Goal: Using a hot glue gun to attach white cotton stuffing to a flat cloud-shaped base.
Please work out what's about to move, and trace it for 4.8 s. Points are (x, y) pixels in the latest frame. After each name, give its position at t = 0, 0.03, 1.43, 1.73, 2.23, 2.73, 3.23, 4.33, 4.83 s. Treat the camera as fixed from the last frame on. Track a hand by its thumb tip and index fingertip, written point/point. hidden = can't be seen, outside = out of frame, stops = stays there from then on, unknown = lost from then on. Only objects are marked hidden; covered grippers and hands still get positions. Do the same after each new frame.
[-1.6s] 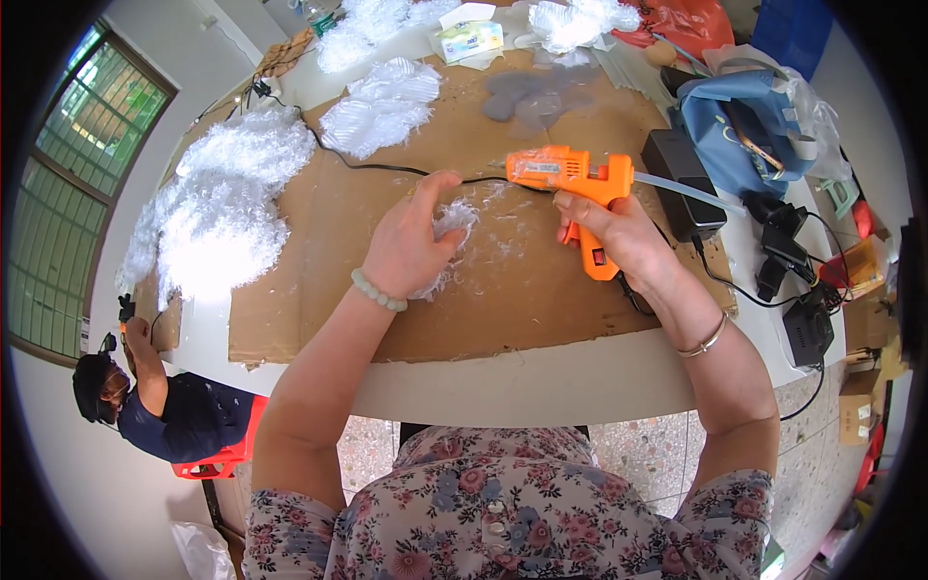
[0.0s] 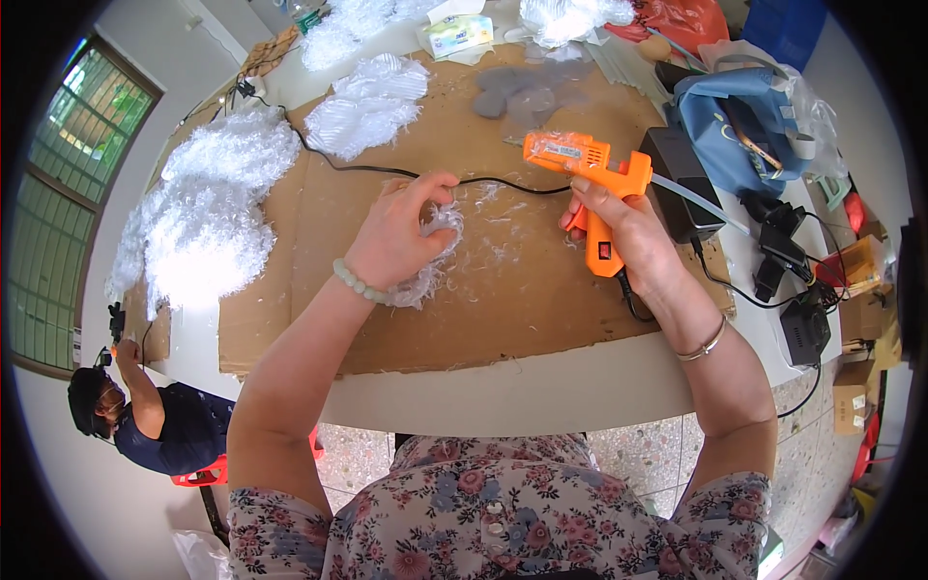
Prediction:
orange hot glue gun: (599, 171) (599, 171) (520, 210) (529, 204) (526, 222) (518, 225) (550, 180) (503, 193) (514, 189)
fluffy white cloud-shaped piece: (435, 252) (435, 253) (430, 265) (431, 263) (421, 268) (426, 267) (424, 267) (467, 292) (470, 303)
left hand: (445, 231)/(451, 183) (446, 232)/(453, 185) (415, 248)/(423, 221) (414, 249)/(425, 221) (403, 245)/(395, 206) (417, 261)/(415, 210) (420, 264)/(421, 214) (460, 295)/(474, 255) (462, 304)/(483, 256)
right hand: (579, 179)/(569, 187) (579, 179)/(570, 186) (522, 243)/(520, 225) (521, 242)/(521, 225) (521, 258)/(521, 238) (521, 266)/(521, 241) (537, 218)/(537, 198) (480, 243)/(484, 212) (486, 246)/(485, 218)

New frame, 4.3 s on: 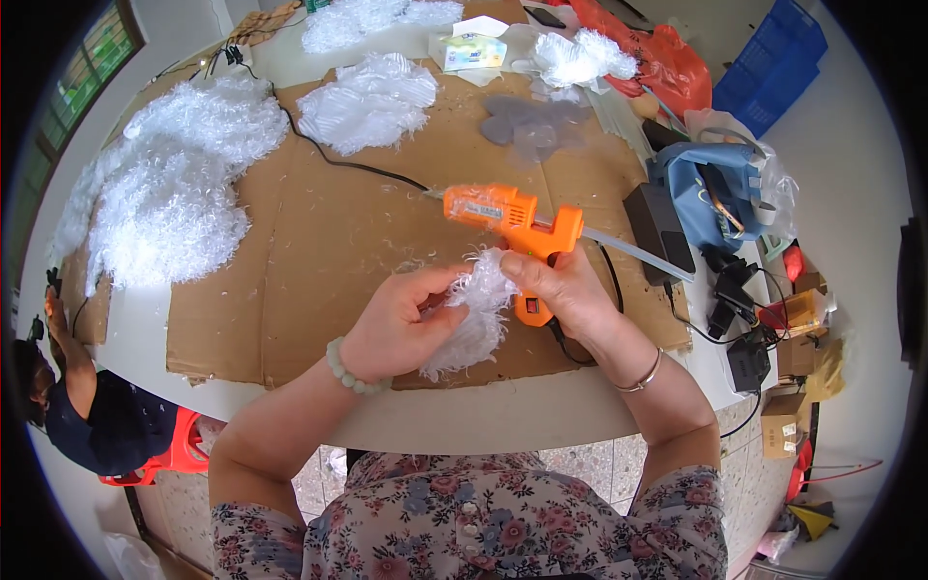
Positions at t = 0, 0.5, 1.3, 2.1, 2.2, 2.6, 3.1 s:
orange hot glue gun: (522, 222) (531, 219) (513, 225) (507, 233) stops
fluffy white cloud-shaped piece: (474, 312) (477, 323) (447, 285) (440, 266) (431, 256) (436, 255) (449, 257)
left hand: (461, 313)/(478, 276) (469, 323)/(492, 279) (439, 259)/(442, 255) (426, 242)/(429, 237) (410, 229)/(416, 222) (405, 232)/(419, 214) (411, 234)/(427, 214)
right hand: (496, 266)/(497, 236) (495, 269)/(496, 242) (480, 278)/(485, 242) (473, 278)/(482, 242) (474, 281)/(483, 242) (475, 282)/(484, 239) (461, 294)/(471, 238)

